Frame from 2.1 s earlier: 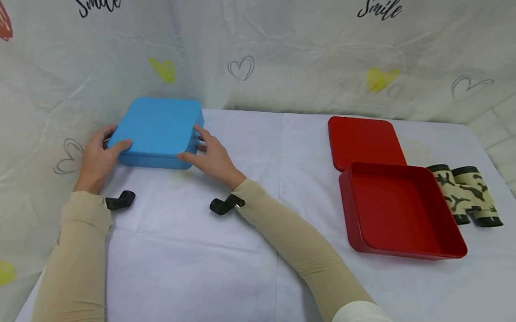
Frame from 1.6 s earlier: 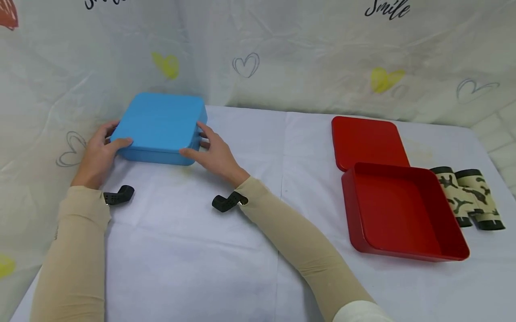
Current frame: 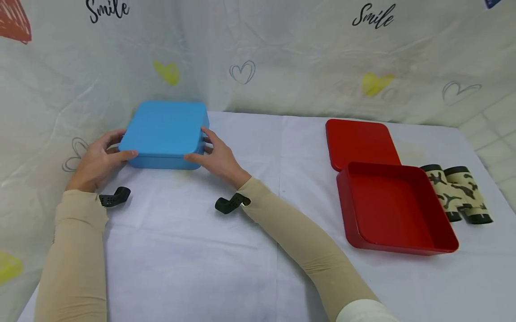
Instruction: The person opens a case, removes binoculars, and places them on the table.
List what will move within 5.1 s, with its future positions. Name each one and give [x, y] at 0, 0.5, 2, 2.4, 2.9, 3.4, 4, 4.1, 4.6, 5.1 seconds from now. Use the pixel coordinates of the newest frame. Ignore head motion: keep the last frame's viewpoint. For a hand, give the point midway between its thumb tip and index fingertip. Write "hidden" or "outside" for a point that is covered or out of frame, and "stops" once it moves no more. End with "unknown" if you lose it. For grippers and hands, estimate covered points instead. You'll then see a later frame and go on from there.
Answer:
blue case lid: [164, 128] [169, 129] [188, 132] [192, 133] [197, 136] [201, 139] [205, 141] [206, 141] [209, 144] [212, 147]
blue case base: [162, 163] [168, 163] [186, 166] [190, 168] [195, 171] [199, 174] [202, 177] [203, 177] [207, 180] [210, 184]
left hand: [137, 139] [142, 140] [161, 143] [163, 144] [168, 146] [172, 149] [175, 153] [176, 154] [180, 156] [182, 160]
right hand: [201, 140] [207, 140] [225, 143] [229, 145] [235, 148] [239, 151] [242, 155] [243, 155] [247, 158] [251, 162]

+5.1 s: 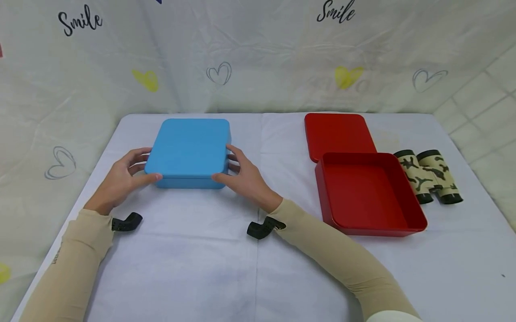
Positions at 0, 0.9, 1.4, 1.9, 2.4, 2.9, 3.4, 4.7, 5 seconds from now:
blue case lid: [189, 147] [195, 152] [199, 155] [202, 157] [204, 161] [205, 164] [209, 166] [211, 172] [211, 173]
blue case base: [189, 182] [195, 189] [199, 193] [202, 196] [204, 200] [206, 204] [209, 206] [212, 213] [211, 214]
left hand: [161, 161] [167, 166] [170, 169] [173, 173] [175, 177] [176, 179] [179, 181] [181, 190] [181, 191]
right hand: [227, 159] [234, 165] [238, 169] [241, 172] [244, 175] [245, 179] [249, 181] [251, 188] [252, 190]

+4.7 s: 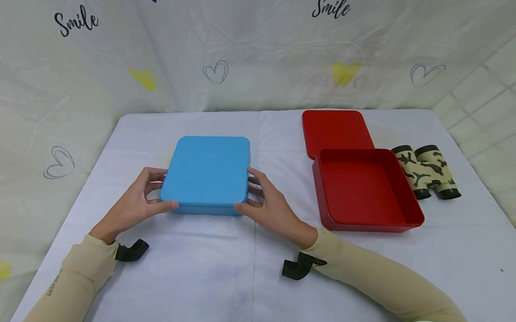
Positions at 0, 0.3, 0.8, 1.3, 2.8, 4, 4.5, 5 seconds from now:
blue case lid: [207, 170] [207, 171] [207, 172] [208, 172] [207, 171] [206, 163] [208, 155] [208, 148]
blue case base: [207, 210] [207, 211] [205, 209] [198, 199] stops
left hand: [177, 188] [177, 189] [176, 174] [180, 165] [178, 166] [174, 161] [174, 153] [175, 147]
right hand: [247, 185] [248, 187] [251, 184] [252, 180] [252, 179] [254, 169] [257, 162] [258, 154]

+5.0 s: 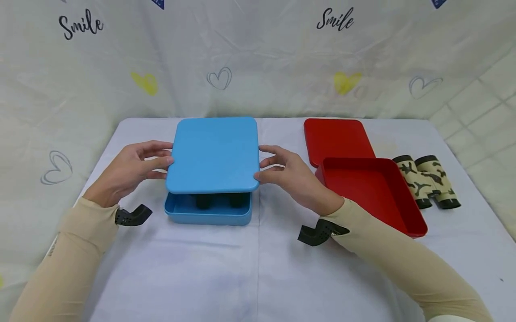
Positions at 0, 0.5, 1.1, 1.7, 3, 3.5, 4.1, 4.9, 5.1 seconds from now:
blue case lid: [214, 155] [214, 149] [215, 140] [217, 128] [221, 115] [221, 116] [220, 121] [221, 130] [221, 130]
left hand: [179, 153] [181, 148] [182, 138] [187, 125] [194, 114] [196, 115] [195, 115] [198, 122] [198, 124]
right hand: [264, 161] [263, 156] [261, 145] [261, 133] [261, 121] [261, 116] [258, 120] [258, 131] [257, 132]

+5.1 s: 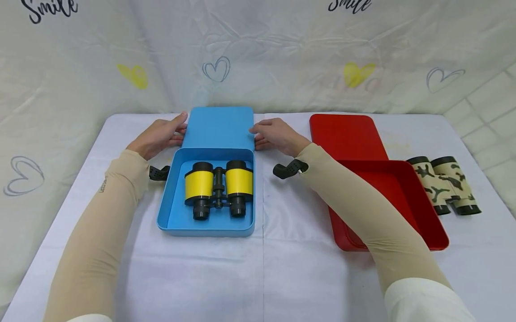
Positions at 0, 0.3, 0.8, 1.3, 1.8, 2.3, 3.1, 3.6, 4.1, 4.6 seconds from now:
right hand: [259, 129] [258, 131] [258, 134] [259, 137] [260, 137] [251, 143] [226, 177] [217, 190] [217, 201] [216, 202]

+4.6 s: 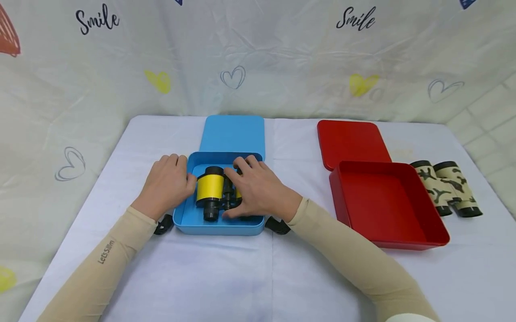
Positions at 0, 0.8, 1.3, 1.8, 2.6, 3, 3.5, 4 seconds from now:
yellow and black binoculars: [228, 191] [228, 193] [228, 193] [228, 190] [230, 176] [236, 172] [249, 176] [263, 182]
right hand: [231, 195] [231, 197] [232, 197] [231, 194] [232, 178] [237, 177] [252, 182] [267, 188]

